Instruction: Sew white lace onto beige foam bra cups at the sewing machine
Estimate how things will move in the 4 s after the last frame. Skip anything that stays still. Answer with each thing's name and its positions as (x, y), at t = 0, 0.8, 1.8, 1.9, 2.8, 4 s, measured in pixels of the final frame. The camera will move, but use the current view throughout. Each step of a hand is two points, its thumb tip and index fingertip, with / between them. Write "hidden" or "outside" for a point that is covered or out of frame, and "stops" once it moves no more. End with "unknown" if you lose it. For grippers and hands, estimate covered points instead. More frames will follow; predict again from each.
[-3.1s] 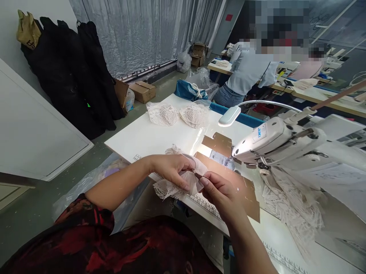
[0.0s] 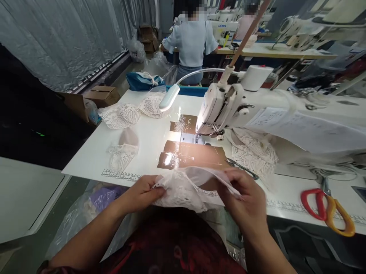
beige foam bra cup with white lace: (192, 188) (186, 185) (186, 161) (186, 163) (182, 186) (183, 184)
left hand: (167, 191)/(169, 197) (181, 185)/(187, 182) (181, 180)/(179, 175) (174, 183)/(168, 186) (176, 191)/(180, 165) (188, 181)/(182, 177)
right hand: (214, 183)/(220, 185) (193, 180)/(189, 167) (205, 160)/(203, 165) unknown

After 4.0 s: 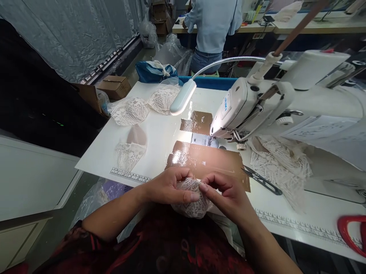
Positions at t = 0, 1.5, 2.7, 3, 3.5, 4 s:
beige foam bra cup with white lace: (193, 198) (195, 164) (192, 149) (192, 148) (193, 146) (169, 154)
right hand: (199, 184)/(202, 192) (217, 161)/(206, 157) (220, 157)/(208, 148) (219, 156)/(208, 150) stops

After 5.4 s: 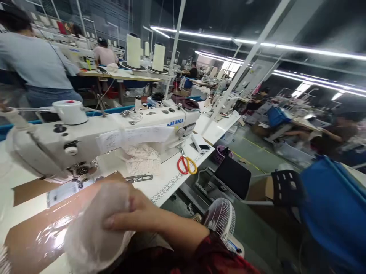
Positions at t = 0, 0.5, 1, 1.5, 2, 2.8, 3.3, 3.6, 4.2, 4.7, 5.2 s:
beige foam bra cup with white lace: (100, 226) (78, 245) (53, 266) outside (99, 245) (95, 246) (92, 257) (94, 263) (97, 266) (94, 271) (74, 250)

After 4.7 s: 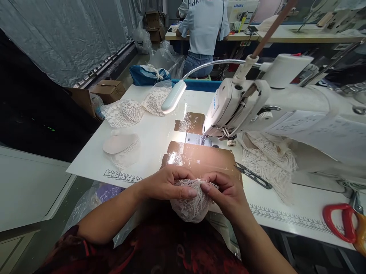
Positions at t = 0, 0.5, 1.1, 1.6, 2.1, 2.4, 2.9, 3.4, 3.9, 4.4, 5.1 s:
beige foam bra cup with white lace: (191, 200) (186, 174) (186, 145) (186, 145) (186, 139) (185, 139) (187, 151) (184, 171) (185, 168) (190, 171) (185, 160)
left hand: (196, 194)/(196, 191) (178, 150)/(173, 157) (205, 159)/(199, 162) (201, 150)/(204, 148) (201, 145)/(205, 143) (197, 145)/(202, 139) (191, 161)/(199, 160) (191, 152)/(193, 151) (184, 133)/(183, 134) (199, 160)/(205, 153) (192, 150)/(202, 144)
right hand: (201, 183)/(202, 188) (216, 172)/(213, 170) (211, 156)/(203, 160) (214, 157)/(201, 152) (212, 155)/(201, 147) (213, 156)/(201, 147) (210, 154)/(203, 149) (207, 160)/(199, 158) (208, 160)/(199, 159) (213, 158)/(203, 149) (211, 154)/(203, 148)

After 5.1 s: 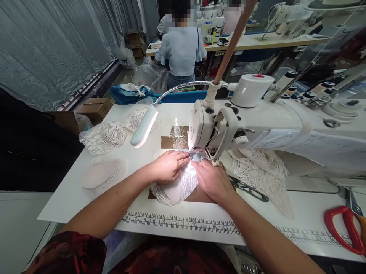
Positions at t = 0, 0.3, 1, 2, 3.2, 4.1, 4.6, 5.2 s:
beige foam bra cup with white lace: (175, 181) (175, 177) (175, 175) (173, 174) (174, 173) (171, 159) (171, 153) (175, 173)
left hand: (181, 169)/(191, 160) (182, 177)/(187, 171) (182, 180)/(186, 180) (183, 184)/(193, 180) (182, 179)/(192, 171) (181, 167)/(192, 164) (180, 161)/(191, 156) (182, 167)/(179, 168)
right hand: (201, 171)/(192, 164) (206, 170)/(197, 168) (202, 186)/(194, 185) (208, 186)/(199, 186) (205, 185)/(196, 183) (202, 172)/(192, 165) (202, 169)/(191, 162) (204, 169)/(194, 163)

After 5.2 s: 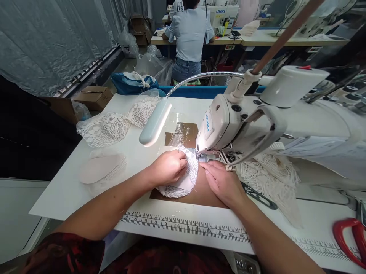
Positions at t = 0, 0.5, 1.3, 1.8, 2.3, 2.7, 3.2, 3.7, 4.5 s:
beige foam bra cup with white lace: (179, 173) (179, 172) (180, 165) (180, 159) (179, 155) (179, 153) (179, 154) (180, 154) (181, 155)
left hand: (187, 167)/(184, 168) (191, 173)/(197, 166) (188, 171)/(197, 164) (190, 169)/(198, 163) (191, 165)/(196, 158) (190, 174)/(197, 167) (190, 174)/(197, 167) (191, 175)/(197, 168) (189, 176)/(190, 176)
right hand: (211, 171)/(199, 163) (208, 171)/(197, 164) (206, 172)/(198, 163) (206, 173)/(197, 167) (205, 169)/(197, 161) (207, 168)/(199, 161) (207, 171)/(196, 165) (208, 172)/(198, 164) (204, 182)/(193, 177)

